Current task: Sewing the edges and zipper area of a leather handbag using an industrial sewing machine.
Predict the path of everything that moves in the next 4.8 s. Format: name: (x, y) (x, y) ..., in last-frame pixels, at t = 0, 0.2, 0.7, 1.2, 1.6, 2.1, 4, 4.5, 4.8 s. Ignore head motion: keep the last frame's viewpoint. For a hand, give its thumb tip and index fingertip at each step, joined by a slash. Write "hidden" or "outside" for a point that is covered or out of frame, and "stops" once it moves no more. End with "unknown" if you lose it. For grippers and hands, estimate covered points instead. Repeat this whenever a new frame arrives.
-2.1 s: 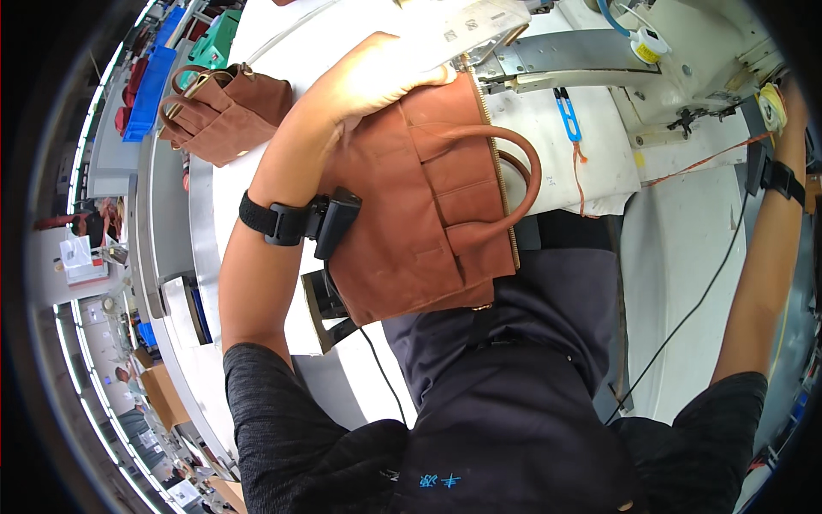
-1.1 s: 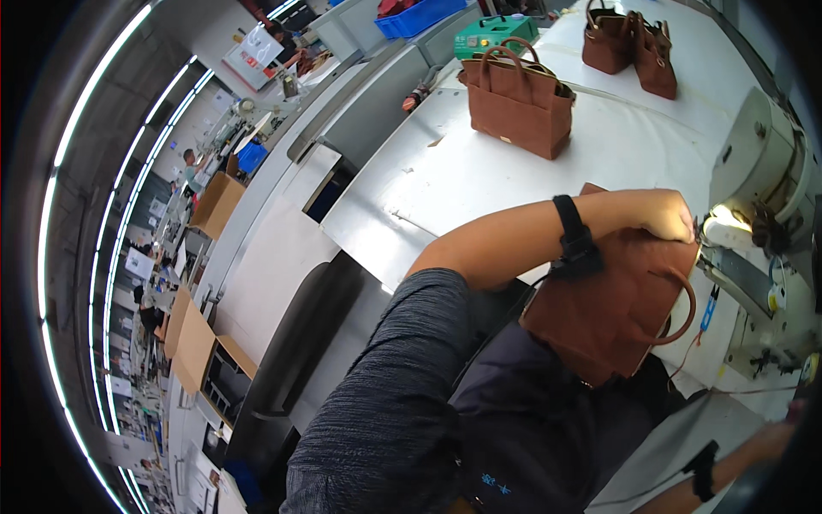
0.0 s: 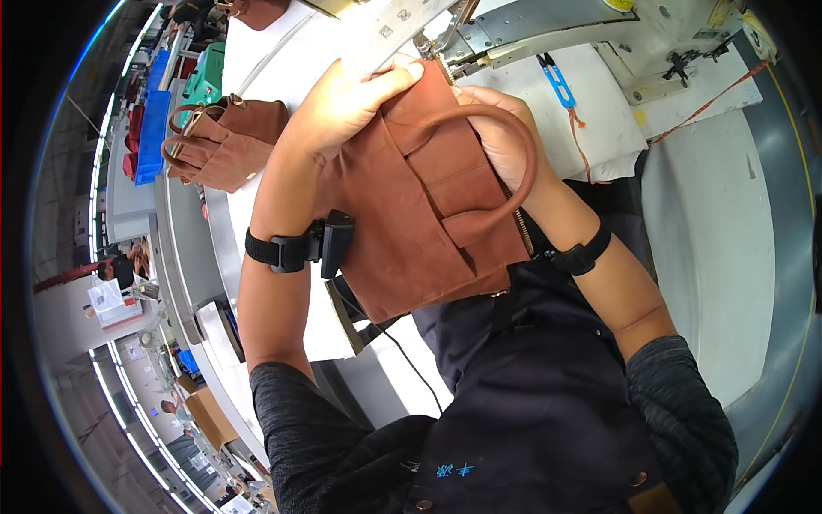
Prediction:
brown leather handbag with gold zipper: (424, 199) (424, 201) (429, 199) (433, 205) (438, 199) (439, 196) (431, 175) (425, 221) (413, 199)
left hand: (414, 76)/(420, 72) (417, 72)/(425, 72) (411, 68)/(415, 70) (402, 69)/(411, 66) (411, 68)/(418, 64) (411, 63)/(418, 62) (404, 30)/(409, 20) (465, 147)/(443, 122) (535, 248)/(538, 210)
right hand: (454, 104)/(442, 114) (459, 110)/(448, 109) (455, 117)/(445, 115) (438, 94)/(434, 109) (461, 128)/(451, 120) (473, 143)/(461, 144) unknown

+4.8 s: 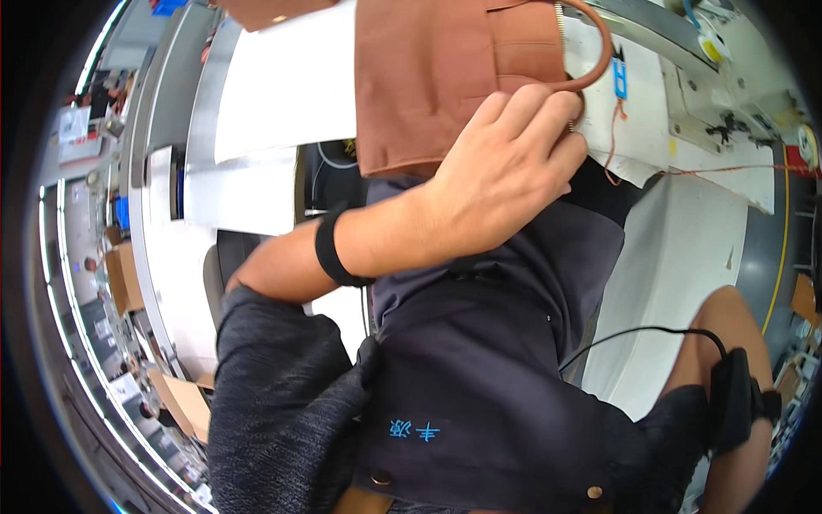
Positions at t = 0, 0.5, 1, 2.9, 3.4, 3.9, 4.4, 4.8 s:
brown leather handbag with gold zipper: (456, 80) (505, 67) (494, 72) (500, 71) (490, 59) (461, 96) (458, 84) (457, 81)
left hand: (547, 186)/(574, 147) (544, 117)/(522, 36) (496, 32)/outside (488, 67)/(501, 34) (495, 79)/(500, 48) (506, 162)/(527, 140) (510, 154)/(523, 144) (506, 149)/(512, 149)

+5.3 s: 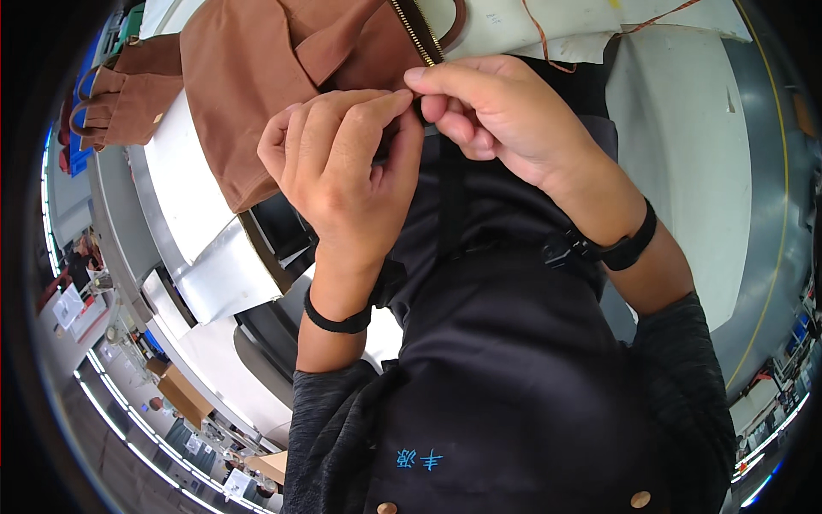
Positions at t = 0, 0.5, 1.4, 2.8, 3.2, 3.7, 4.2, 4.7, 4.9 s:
brown leather handbag with gold zipper: (302, 80) (302, 81) (299, 59) (282, 31) (274, 22) outside outside outside outside
left hand: (404, 109)/(403, 101) (401, 106)/(404, 103) (407, 120)/(407, 100) (398, 51)/outside (400, 51)/outside outside outside outside outside
right hand: (413, 71)/(433, 110) (415, 68)/(426, 95) (405, 73)/(413, 102) (426, 79)/(432, 116) (431, 84)/(425, 122) (409, 20)/(399, 57) outside/(370, 4) outside/(383, 11) outside

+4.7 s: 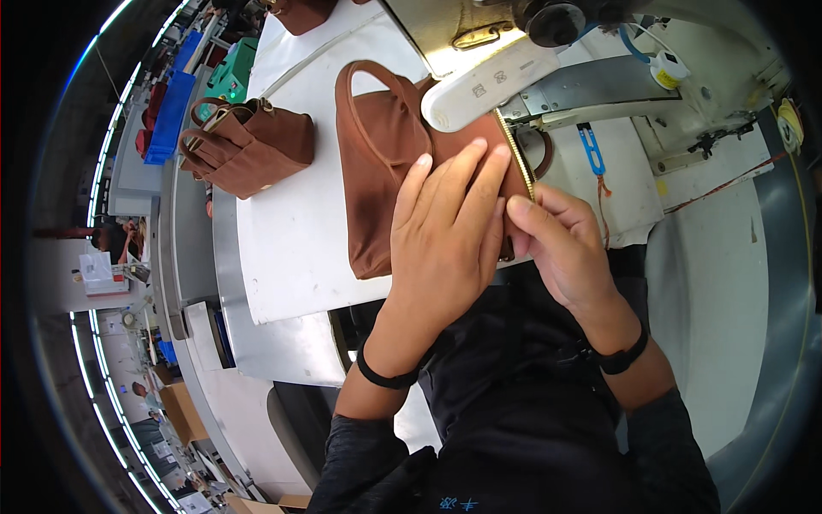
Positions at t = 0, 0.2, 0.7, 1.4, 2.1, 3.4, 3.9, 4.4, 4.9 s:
brown leather handbag with gold zipper: (424, 161) (414, 150) (402, 127) (391, 132) (401, 125) (397, 121) (388, 122) (388, 126) (401, 122)
left hand: (499, 202)/(499, 148) (493, 183)/(490, 135) (472, 137)/(468, 120) (485, 163)/(482, 138) (476, 147)/(481, 136) (473, 127)/(475, 115) (466, 121)/(471, 107) (470, 117)/(472, 107) (388, 171)/(375, 147)
right hand: (517, 201)/(517, 229) (510, 178)/(509, 205) (491, 136)/(485, 160) (511, 126)/(501, 155) (501, 127)/(488, 150) (507, 88)/(501, 107) (501, 92)/(502, 112) (499, 93)/(496, 104) (504, 91)/(504, 107)

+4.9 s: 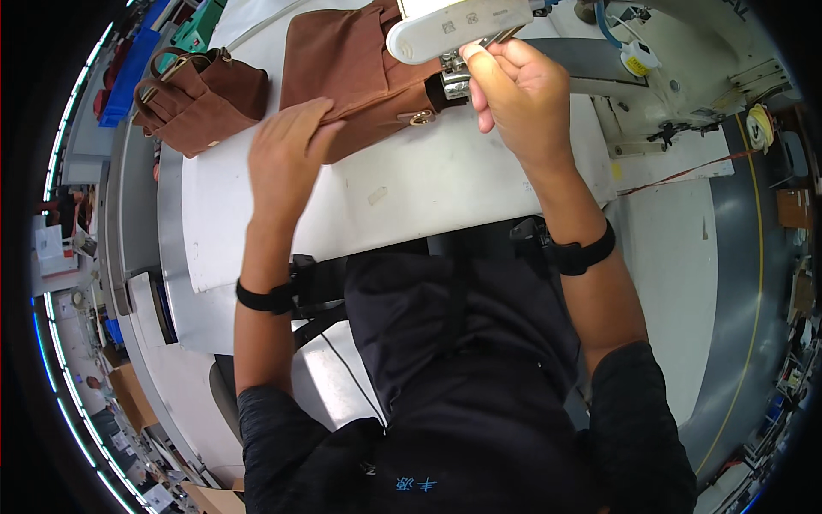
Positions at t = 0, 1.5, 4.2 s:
brown leather handbag with gold zipper: (360, 77) (398, 190) (402, 184)
left hand: (339, 125)/(329, 100) (431, 70)/(453, 61) (433, 69)/(439, 67)

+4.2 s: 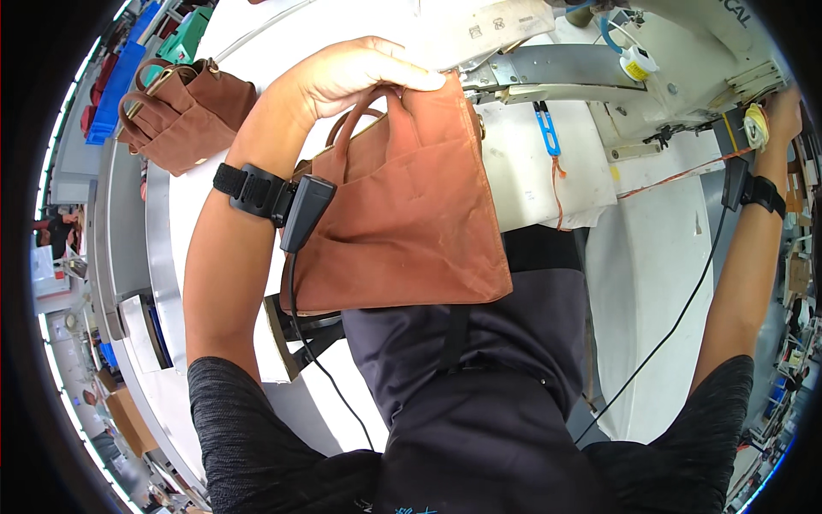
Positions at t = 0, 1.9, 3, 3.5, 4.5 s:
brown leather handbag with gold zipper: (405, 199) (397, 203) (408, 201) (410, 201) (423, 204)
left hand: (433, 78)/(439, 75) (391, 86)/(398, 82) (429, 91)/(417, 99) (440, 90)/(437, 64) (443, 94)/(434, 70)

